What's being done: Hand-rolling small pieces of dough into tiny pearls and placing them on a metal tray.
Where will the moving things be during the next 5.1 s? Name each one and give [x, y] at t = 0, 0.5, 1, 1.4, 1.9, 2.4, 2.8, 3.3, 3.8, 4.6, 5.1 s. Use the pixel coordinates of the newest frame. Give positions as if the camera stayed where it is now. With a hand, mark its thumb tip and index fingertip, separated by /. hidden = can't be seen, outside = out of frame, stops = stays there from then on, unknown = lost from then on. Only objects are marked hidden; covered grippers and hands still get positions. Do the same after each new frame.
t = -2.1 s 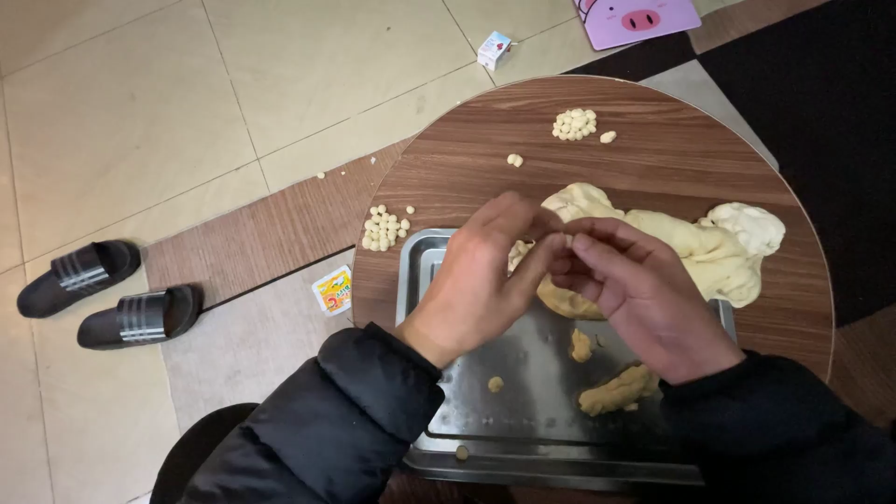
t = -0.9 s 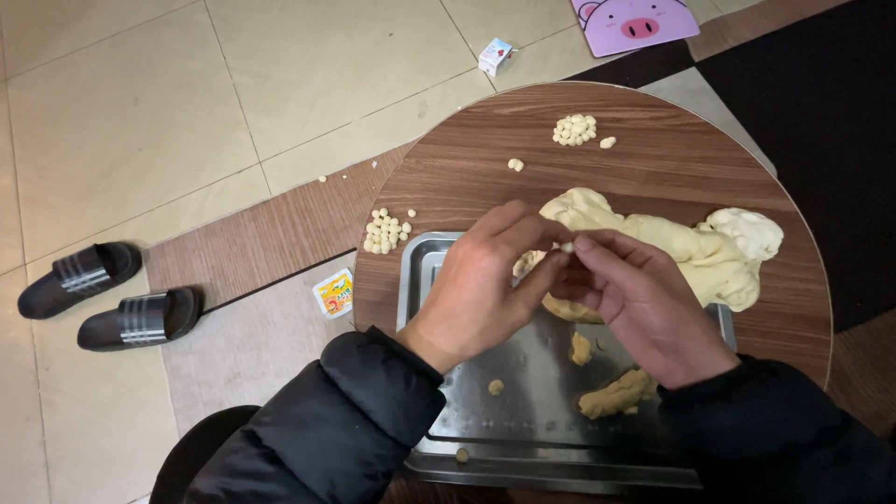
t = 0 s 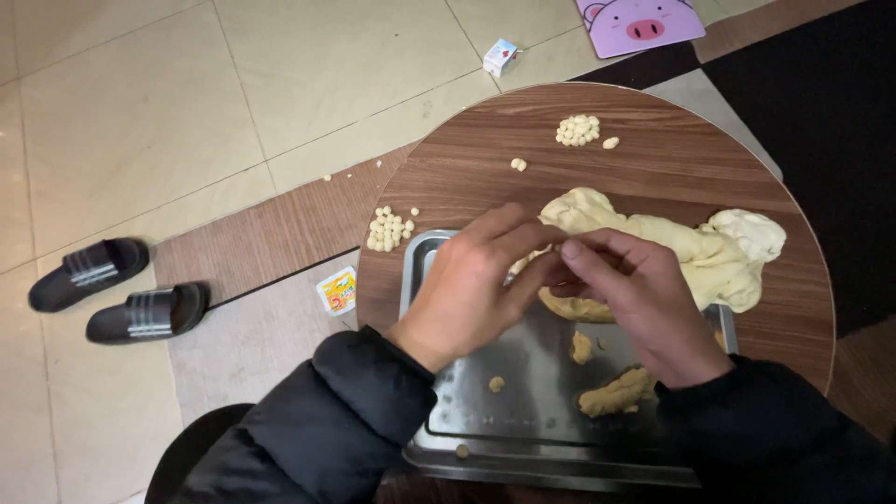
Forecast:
tiny dough pearl: [557, 248] [422, 301] hidden hidden hidden hidden [423, 321] [423, 321] [423, 321] [423, 321] hidden
tiny dough pearl: hidden hidden hidden hidden hidden hidden hidden hidden hidden [609, 250] [577, 273]
left hand: [555, 254]/[565, 235] [417, 306]/[415, 294] [433, 326]/[423, 321] [434, 326]/[427, 321] [434, 328]/[429, 319] [432, 326]/[432, 316] [416, 269]/[421, 264] [495, 284]/[505, 284] [531, 312]/[557, 294] [526, 318]/[542, 306] [562, 269]/[573, 264]
right hand: [568, 250]/[549, 248] [538, 267]/[522, 274] [543, 271]/[525, 274] [540, 269]/[522, 272] [536, 269]/[521, 270] [542, 268]/[524, 271] [606, 247]/[595, 250] [612, 305]/[602, 285] [569, 310]/[586, 302] [626, 253]/[610, 250] [584, 262]/[589, 299]

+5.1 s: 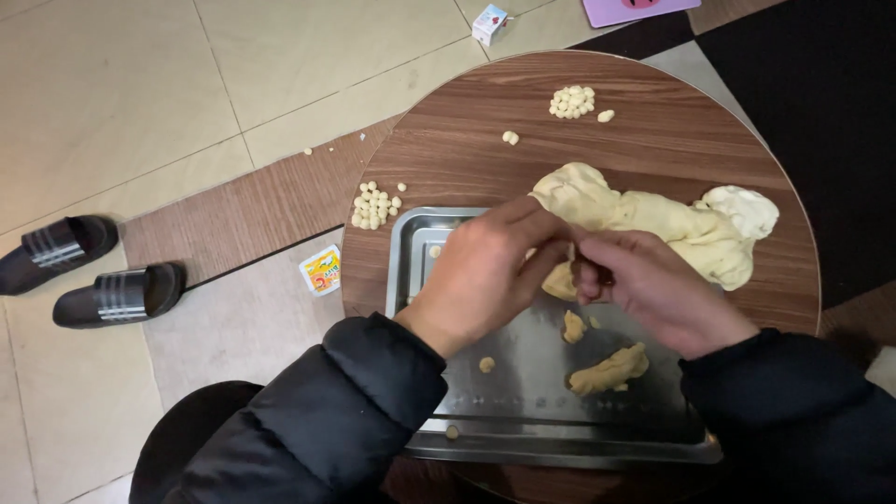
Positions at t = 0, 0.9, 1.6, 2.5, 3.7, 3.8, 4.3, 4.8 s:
tiny dough pearl: [571, 249] [563, 236] [562, 232] [562, 230] [568, 230] stops
left hand: [557, 246]/[568, 240] [555, 228]/[560, 232] [558, 233]/[570, 220] [544, 227]/[559, 221] [557, 230]/[558, 231] [558, 230]/[557, 229] [568, 232]/[569, 216] [562, 231]/[559, 226]
right hand: [578, 239]/[582, 276] [572, 237]/[559, 228] [572, 238]/[554, 219] [576, 236]/[562, 221] [581, 224]/[563, 222] [581, 229]/[563, 219] stops

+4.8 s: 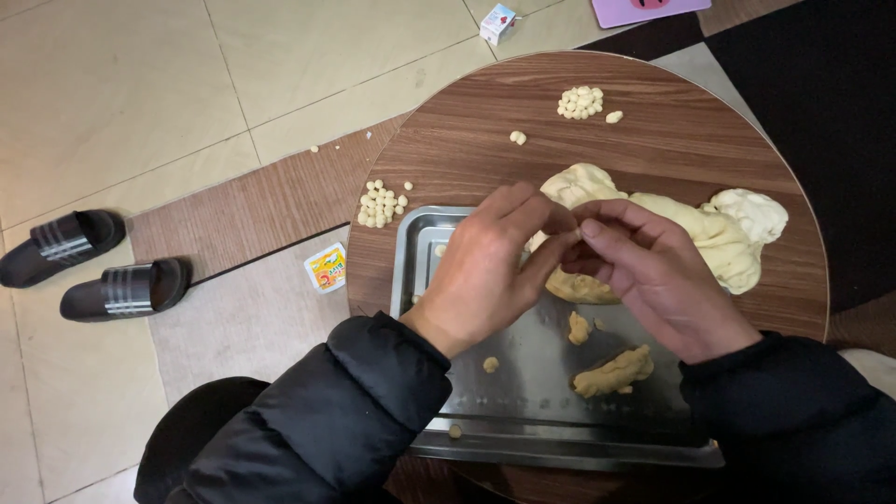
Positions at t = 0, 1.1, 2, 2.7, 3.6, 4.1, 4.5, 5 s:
left hand: [571, 232]/[568, 228] [570, 231]/[574, 225] [571, 226]/[567, 226] [567, 225]/[578, 216] [566, 224]/[579, 212] [572, 224]/[571, 220] [558, 222]/[574, 213] [552, 218]/[569, 213]

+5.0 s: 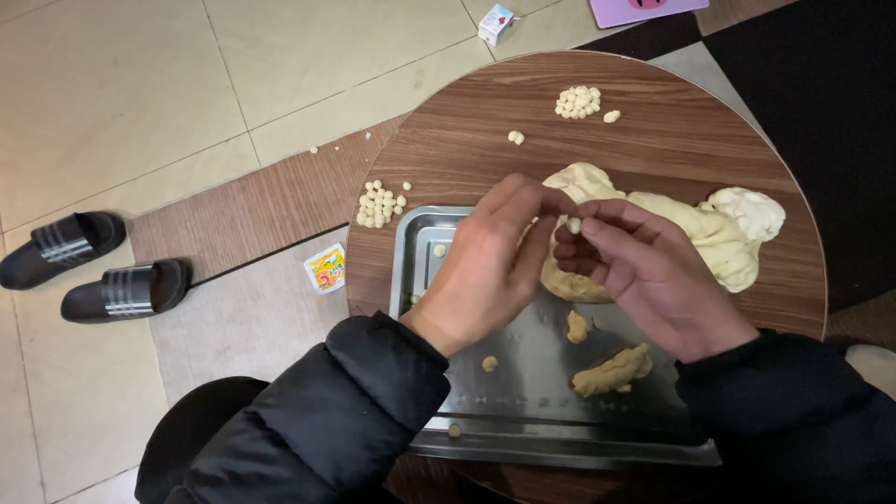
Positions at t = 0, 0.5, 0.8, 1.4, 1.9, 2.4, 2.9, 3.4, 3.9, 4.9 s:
tiny dough pearl: [574, 224] [576, 227] [578, 227] [554, 239] [407, 318] [413, 313] [412, 313] [416, 327] hidden hidden
left hand: [550, 218]/[567, 212] [555, 216]/[573, 211] [575, 240]/[582, 214] [541, 246]/[551, 229] [408, 319]/[400, 312] [412, 313]/[408, 304] [409, 315]/[411, 300] [442, 228]/[435, 216] [496, 230]/[505, 235] [487, 246]/[494, 247]
right hand: [590, 229]/[571, 215] [588, 228]/[571, 215] [592, 226]/[569, 209] [566, 235]/[541, 219] [537, 233]/[518, 234] [545, 234]/[523, 236] [541, 236]/[521, 239] [589, 228]/[581, 224] [604, 279]/[600, 251] [594, 244]/[588, 247]

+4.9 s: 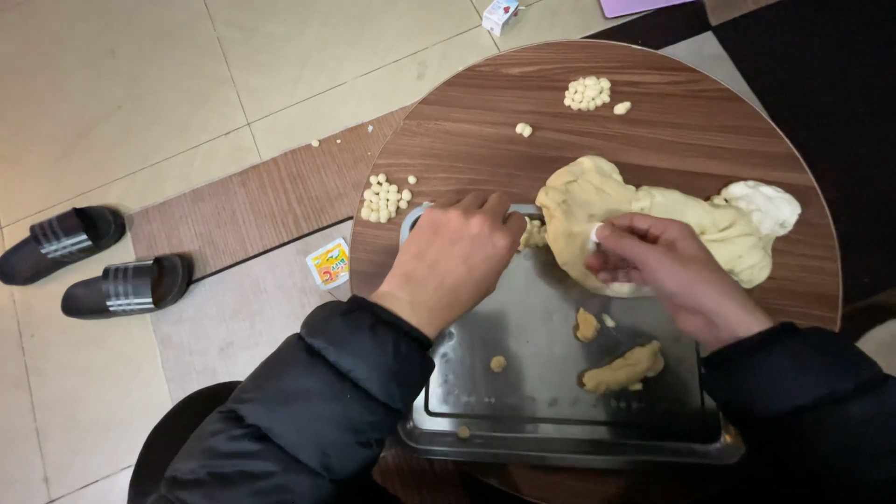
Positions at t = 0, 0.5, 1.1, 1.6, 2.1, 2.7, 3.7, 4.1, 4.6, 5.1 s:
tiny dough pearl: [596, 232] [601, 230] [565, 229] [563, 227] [562, 228] [562, 228] [566, 220] stops
left hand: [491, 236]/[499, 238] [563, 250]/[573, 220] [558, 226]/[564, 227] [557, 221]/[571, 219] [550, 225]/[564, 221] [554, 220]/[566, 223] [563, 227]/[571, 215] [558, 221]/[558, 220] [560, 223]/[566, 216] [562, 222]/[558, 222]
right hand: [601, 235]/[594, 238] [606, 234]/[588, 230] [573, 231]/[554, 231] [571, 232]/[554, 220] [576, 229]/[556, 212] [575, 226]/[550, 231] [579, 229]/[567, 218] [579, 226]/[564, 216] [586, 216]/[565, 213] [580, 223]/[561, 219]

